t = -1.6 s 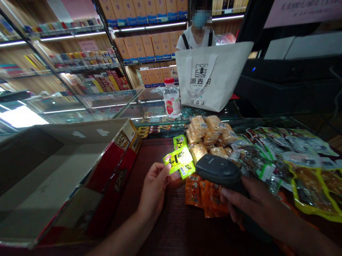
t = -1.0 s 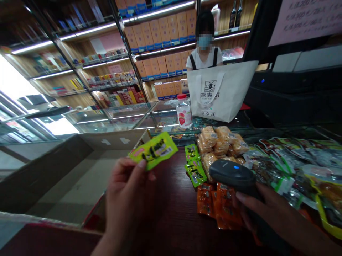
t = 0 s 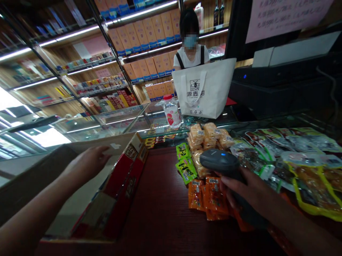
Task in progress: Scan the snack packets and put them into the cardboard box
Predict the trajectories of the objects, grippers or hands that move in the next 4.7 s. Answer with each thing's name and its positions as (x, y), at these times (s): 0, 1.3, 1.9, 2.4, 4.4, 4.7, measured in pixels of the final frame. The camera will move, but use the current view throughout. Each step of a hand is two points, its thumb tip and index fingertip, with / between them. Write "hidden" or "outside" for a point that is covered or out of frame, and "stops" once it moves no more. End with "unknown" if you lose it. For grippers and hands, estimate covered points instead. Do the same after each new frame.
dark gray handheld barcode scanner: (228, 173) (228, 173) (224, 178) (224, 178) (231, 170) (231, 169)
green snack packet: (186, 170) (179, 164) (178, 157) (179, 157) hidden hidden
left hand: (113, 150)/(111, 150) (175, 165)/(170, 166) (175, 165)/(169, 167) (177, 165)/(171, 168) (155, 160)/(154, 156) unknown
right hand: (218, 176)/(222, 185) (219, 176)/(222, 181) (216, 184)/(219, 188) (217, 185)/(223, 190) (221, 174)/(225, 181) (221, 173)/(223, 179)

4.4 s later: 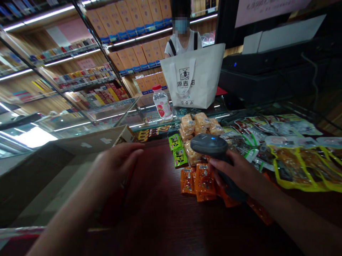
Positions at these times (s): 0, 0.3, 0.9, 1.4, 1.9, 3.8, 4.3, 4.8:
dark gray handheld barcode scanner: (216, 155) (216, 154) (216, 155) (212, 157) (206, 167) (209, 165) (210, 162) (214, 155)
green snack packet: (175, 142) (171, 143) (165, 144) (169, 153) (167, 156) (88, 160) hidden hidden
right hand: (207, 160)/(211, 166) (207, 159)/(210, 164) (206, 160)/(209, 164) (204, 162)/(208, 167) (201, 172)/(203, 178) (203, 168)/(207, 177) (203, 166)/(208, 171) (207, 157)/(208, 161)

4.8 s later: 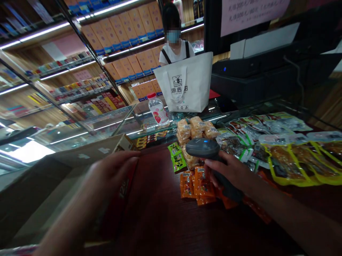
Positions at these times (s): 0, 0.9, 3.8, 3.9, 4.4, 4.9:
green snack packet: (175, 149) (163, 153) hidden hidden hidden hidden
green snack packet: (179, 162) (179, 162) (179, 162) (179, 162) (179, 162) (171, 162)
left hand: (148, 163)/(150, 160) (161, 152)/(158, 154) (117, 145)/(115, 143) (152, 162)/(153, 162) (179, 166)/(173, 158) (170, 167)/(166, 163)

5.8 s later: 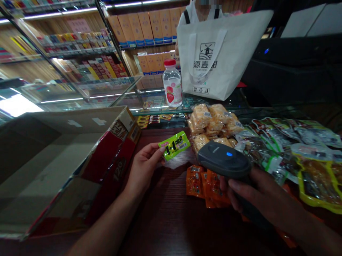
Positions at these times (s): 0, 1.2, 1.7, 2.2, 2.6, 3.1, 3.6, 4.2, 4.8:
dark gray handheld barcode scanner: (232, 171) hidden (238, 166) (259, 153) (295, 149) (322, 148) (266, 156) (206, 174) (206, 177)
orange snack packet: (194, 181) (194, 181) (194, 181) (194, 181) (194, 181) (199, 180) (183, 155) (167, 151) (166, 149)
left hand: (169, 148)/(167, 148) (5, 142)/outside unknown

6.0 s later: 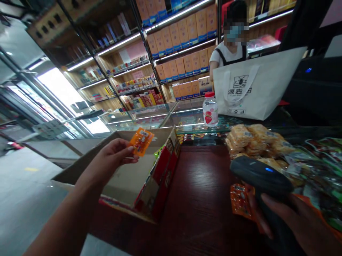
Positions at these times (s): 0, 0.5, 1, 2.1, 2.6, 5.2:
dark gray handheld barcode scanner: (267, 189) (276, 187) (318, 166) (264, 181) (255, 190) (301, 171)
orange snack packet: (240, 200) (240, 200) (240, 200) (207, 168) (207, 170) hidden
right hand: (264, 192)/(259, 214) (265, 183)/(268, 208) (309, 165)/(299, 177) (256, 180)/(251, 184) (245, 191)/(249, 204) (292, 168)/(280, 181)

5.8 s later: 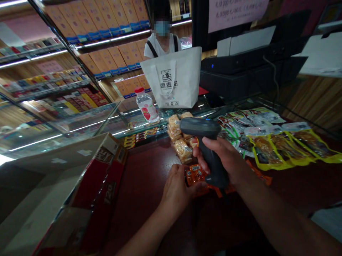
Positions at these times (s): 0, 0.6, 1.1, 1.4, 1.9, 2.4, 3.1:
dark gray handheld barcode scanner: (205, 140) (203, 142) (184, 165) (181, 168) (181, 169) (182, 169) (188, 169)
orange snack packet: (194, 175) (184, 168) (152, 165) (151, 163) (153, 163) (154, 163) outside
left hand: (202, 183)/(193, 171) (184, 174)/(179, 179) (151, 168)/(147, 172) (153, 169)/(150, 172) (157, 171)/(153, 171) (158, 172)/(154, 172) outside
right hand: (201, 139)/(198, 154) (198, 140)/(197, 156) (175, 164)/(179, 177) (173, 167)/(178, 175) (172, 169)/(177, 176) (173, 169)/(178, 179) (177, 171)/(180, 183)

